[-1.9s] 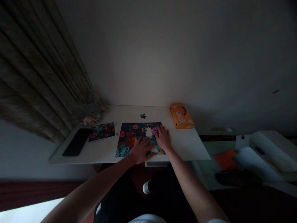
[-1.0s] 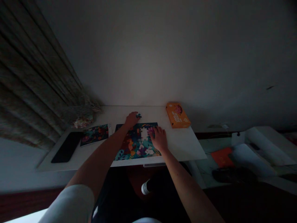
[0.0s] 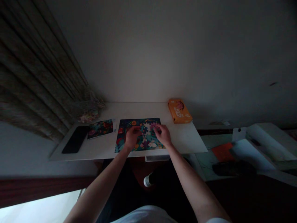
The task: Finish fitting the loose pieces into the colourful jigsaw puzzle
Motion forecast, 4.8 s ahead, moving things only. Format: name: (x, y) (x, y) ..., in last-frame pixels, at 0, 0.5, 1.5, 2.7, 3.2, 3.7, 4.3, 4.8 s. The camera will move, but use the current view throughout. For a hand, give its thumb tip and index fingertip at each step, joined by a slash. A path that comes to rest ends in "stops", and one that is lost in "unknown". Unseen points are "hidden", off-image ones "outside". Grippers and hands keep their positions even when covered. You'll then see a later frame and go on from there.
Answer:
dark teal jigsaw piece: (142, 129) (150, 128) (154, 122) (151, 129) (153, 130) (155, 130) (157, 127) (154, 126)
left hand: (141, 131)/(140, 128) (146, 131)/(147, 127) (145, 145)/(145, 137) (149, 131)/(151, 125) (150, 133)/(151, 126) (143, 140)/(144, 131) stops

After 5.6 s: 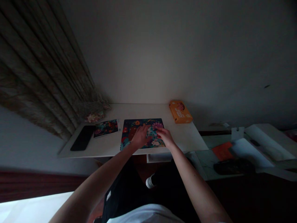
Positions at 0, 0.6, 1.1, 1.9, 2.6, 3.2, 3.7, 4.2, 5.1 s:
orange puzzle box: (181, 112) (181, 112) (181, 112) (181, 112) (181, 112) (181, 112) (175, 111) (170, 110) (176, 106)
left hand: (151, 136)/(151, 126) (150, 137)/(152, 129) (149, 136)/(147, 131) (147, 136)/(149, 130) (147, 135)/(148, 130) (146, 135)/(148, 130) (133, 137)/(135, 130) stops
right hand: (155, 131)/(155, 129) (153, 136)/(154, 131) (155, 130)/(155, 128) (151, 131)/(150, 129) (148, 138)/(147, 133) (150, 137)/(149, 131) unknown

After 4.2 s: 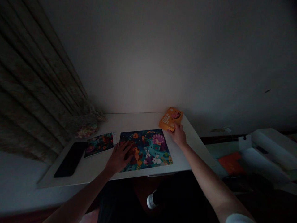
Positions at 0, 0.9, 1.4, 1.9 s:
orange puzzle box: (171, 120) (177, 114) stops
right hand: (168, 129)/(174, 122) (167, 116)/(172, 114) (168, 131)/(171, 127) (151, 151)/(153, 141)

